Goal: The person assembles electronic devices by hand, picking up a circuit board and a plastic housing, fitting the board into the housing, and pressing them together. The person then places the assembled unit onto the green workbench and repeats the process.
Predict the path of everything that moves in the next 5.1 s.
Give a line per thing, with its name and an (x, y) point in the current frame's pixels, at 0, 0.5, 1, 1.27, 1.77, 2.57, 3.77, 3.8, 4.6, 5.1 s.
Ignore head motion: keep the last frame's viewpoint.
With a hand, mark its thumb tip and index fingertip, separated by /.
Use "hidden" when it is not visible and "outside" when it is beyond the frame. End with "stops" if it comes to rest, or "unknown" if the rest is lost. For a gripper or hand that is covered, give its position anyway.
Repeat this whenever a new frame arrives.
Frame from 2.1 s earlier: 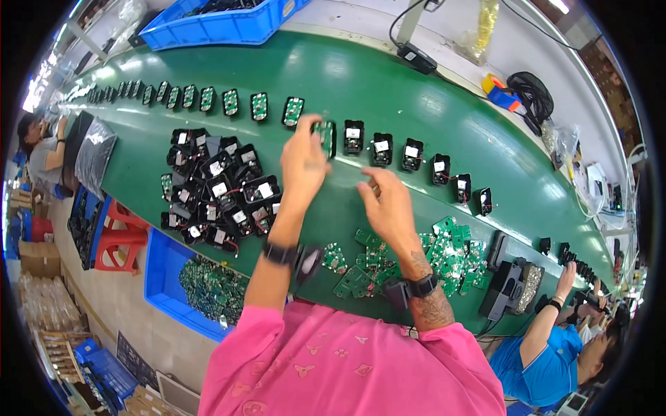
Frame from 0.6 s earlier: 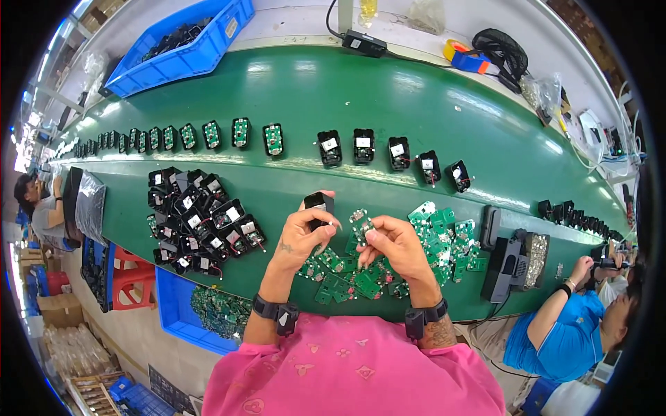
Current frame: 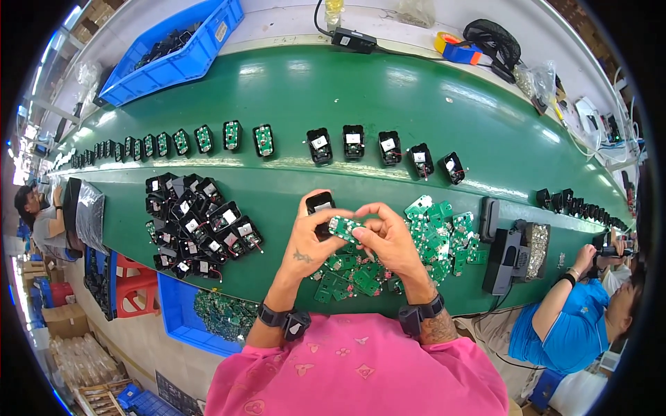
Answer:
black plastic housing: (322, 213) (351, 222) (354, 224) (349, 218) (345, 211) (346, 216) (346, 212) (347, 212) (355, 213) (359, 218)
green circuit board: (347, 229) (351, 225) (352, 225) (348, 223) (349, 224) (348, 229) (361, 216) (361, 217) (355, 222) (359, 217)
left hand: (343, 237)/(343, 213) (352, 239)/(349, 201) (358, 235)/(358, 208) (351, 229)/(347, 196) (345, 228)/(340, 196) (344, 236)/(353, 205) (345, 234)/(343, 194) (345, 234)/(343, 194) (340, 227)/(344, 189) (351, 215)/(353, 197)
right hand: (356, 230)/(357, 219) (363, 231)/(364, 220) (355, 234)/(353, 227) (363, 226)/(362, 221) (358, 232)/(361, 230) (358, 237)/(361, 237) (363, 218)/(361, 221) (363, 219)/(361, 222) (363, 220)/(370, 227) (363, 217)/(365, 196)

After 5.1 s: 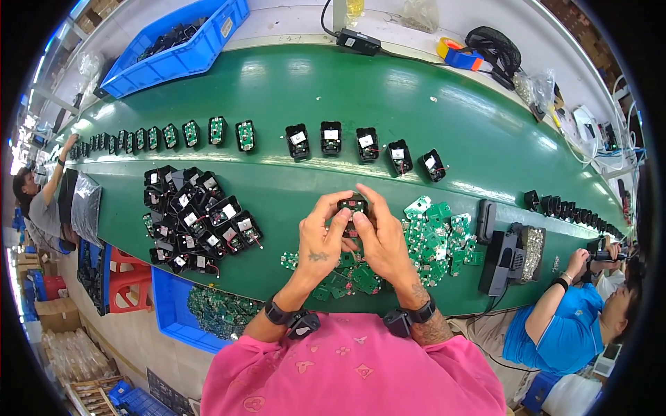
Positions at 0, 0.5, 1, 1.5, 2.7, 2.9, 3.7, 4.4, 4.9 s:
black plastic housing: (354, 213) (310, 193) (253, 129) stops
black plastic housing: (298, 141) (298, 141) (291, 142) (286, 142) (299, 226) (308, 226) (350, 230) (412, 253) (423, 268)
green circuit board: (354, 212) (309, 189) (252, 129) stops
green circuit board: hidden hidden hidden (341, 236) (363, 231) (361, 236) (353, 243) (402, 263) (389, 271)
left hand: (346, 211)/(348, 194) (311, 189)/(309, 173) (296, 240)/(299, 235) (290, 242)/(292, 237) (307, 231)/(323, 239) (317, 230)/(332, 238) (339, 250)/(350, 241) (381, 275)/(393, 225) (390, 280)/(399, 243)
right hand: (357, 213)/(360, 193) (323, 189)/(319, 170) (266, 126)/(275, 117) (303, 161)/(294, 126) (368, 238)/(367, 230) (364, 241)/(367, 234) (360, 243)/(357, 240) (399, 262)/(397, 245) (391, 274)/(392, 266)

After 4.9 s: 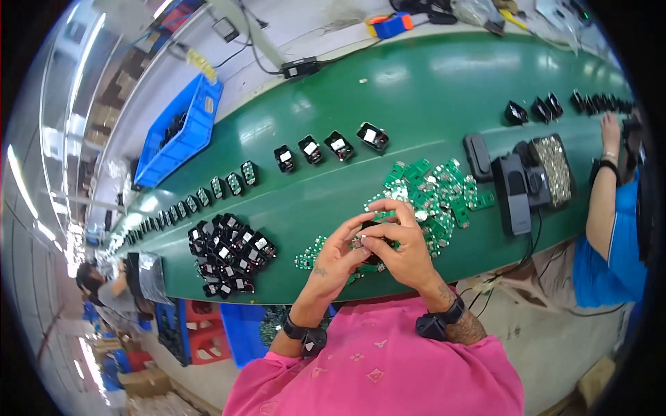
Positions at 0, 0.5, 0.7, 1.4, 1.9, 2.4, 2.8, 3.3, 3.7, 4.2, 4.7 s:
black plastic housing: (373, 223) (277, 208) (260, 204) (250, 193) (272, 198) (277, 200) (291, 203) (275, 193) (278, 199) (265, 204) (294, 185)
green circuit board: (361, 239) (304, 218) (294, 216) (291, 208) (296, 201) (299, 208) (300, 211) (288, 201) (289, 202) (273, 203) (298, 186)
left hand: (370, 248)/(370, 214) (322, 229)/(311, 197) (314, 228)/(299, 194) (314, 220)/(302, 192) (318, 211)/(310, 187) (332, 223)/(317, 190) (336, 228)/(328, 194) (317, 215)/(305, 189) (313, 207)/(308, 192) (306, 208)/(305, 197) (323, 192)/(319, 179)
right hand: (367, 242)/(363, 234) (331, 225)/(333, 223) (323, 227)/(326, 226) (326, 219)/(334, 222) (332, 204)/(341, 204) (337, 207)/(341, 202) (332, 194)/(337, 195) (325, 208)/(334, 213) (333, 210)/(339, 205) (317, 207)/(307, 184) (340, 183)/(333, 169)

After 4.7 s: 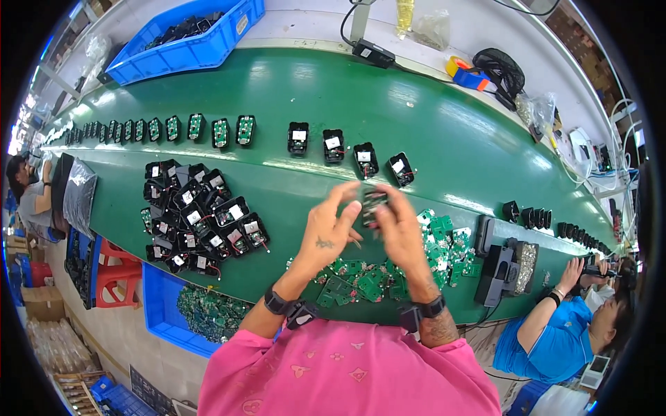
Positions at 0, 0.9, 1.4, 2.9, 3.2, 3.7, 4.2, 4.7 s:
black plastic housing: (374, 206) (447, 184) stops
black plastic housing: (298, 138) (311, 180) (332, 223) (374, 239) (362, 218) (366, 226) (362, 228) (360, 229)
green circuit board: (371, 206) (447, 183) stops
green circuit board: hidden hidden (373, 245) (364, 240) (362, 228) (360, 241) (366, 237) (361, 235)
left hand: (360, 208)/(355, 187) (323, 191)/(308, 159) (335, 230)/(344, 231) (364, 245)/(363, 215) (348, 235)/(348, 204) (349, 248)/(357, 215) (350, 248)/(358, 219) (352, 246)/(352, 210)
right hand: (380, 207)/(377, 187) (332, 265)/(338, 253) (379, 236)/(378, 223) (363, 240)/(360, 232) (367, 238)/(369, 238) (366, 250)/(370, 251) (365, 248)/(367, 247) (367, 234)/(367, 237)

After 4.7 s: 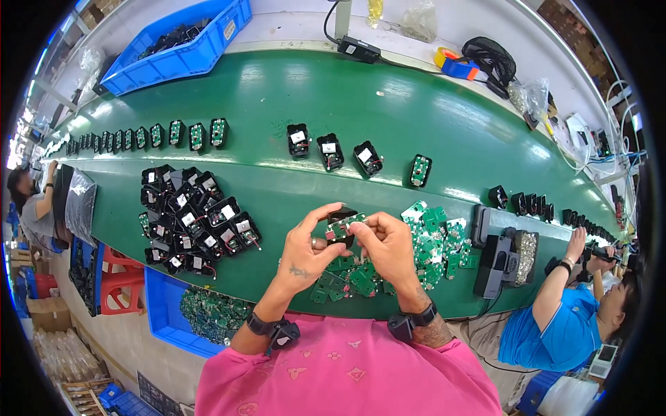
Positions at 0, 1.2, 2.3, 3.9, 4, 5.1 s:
black plastic housing: (341, 222) (355, 220) (254, 129) stops
black plastic housing: (298, 139) (298, 139) (298, 139) (304, 229) (310, 228) (368, 224)
black plastic housing: (367, 158) (367, 158) (344, 149) (341, 205) stops
green circuit board: (344, 228) (354, 220) (254, 127) stops
green circuit board: hidden hidden hidden (359, 252) (363, 252) (354, 232)
left hand: (340, 240)/(339, 205) (346, 224)/(348, 198) (248, 122)/(240, 110) (312, 248)/(317, 248) (321, 251)/(324, 250) (351, 239)/(352, 208)
right hand: (354, 228)/(355, 231) (358, 224)/(365, 225) (308, 171)/(334, 138) (366, 248)/(359, 238) (371, 247)/(364, 241) (369, 235)/(364, 228)

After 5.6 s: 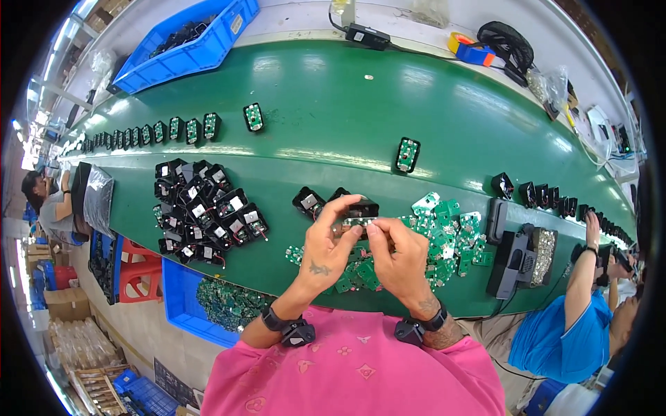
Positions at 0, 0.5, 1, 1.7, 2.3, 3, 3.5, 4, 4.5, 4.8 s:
black plastic housing: (407, 155) (407, 155) (407, 155) (407, 155) (407, 155) (407, 155) (407, 155) (407, 155) (379, 147) (363, 151)
black plastic housing: (360, 212) (360, 215) (356, 217) (351, 214) (363, 212) (367, 213) (362, 217) (353, 184) (309, 129) (302, 131)
green circuit board: (407, 154) (407, 154) (407, 154) (407, 154) (407, 154) (407, 154) (407, 154) (407, 154) (379, 146) (363, 150)
green circuit board: (358, 222) (357, 229) (358, 223) (353, 221) (355, 228) (368, 225) (362, 216) (353, 179) (311, 128) (302, 130)
left hand: (358, 227)/(356, 195) (353, 236)/(355, 203) (353, 236)/(354, 205) (346, 228)/(348, 201) (352, 237)/(358, 201) (348, 229)/(357, 195) (354, 215)/(353, 196) (344, 175)/(344, 162) (306, 127)/(303, 117) (334, 203)/(333, 165)
right hand: (372, 228)/(372, 225) (368, 239)/(370, 240) (365, 234)/(368, 235) (361, 231)/(362, 231) (361, 240)/(368, 238) (376, 224)/(381, 232) (367, 219)/(366, 194) (358, 184)/(359, 163) (367, 164)/(383, 127) (370, 195)/(378, 183)

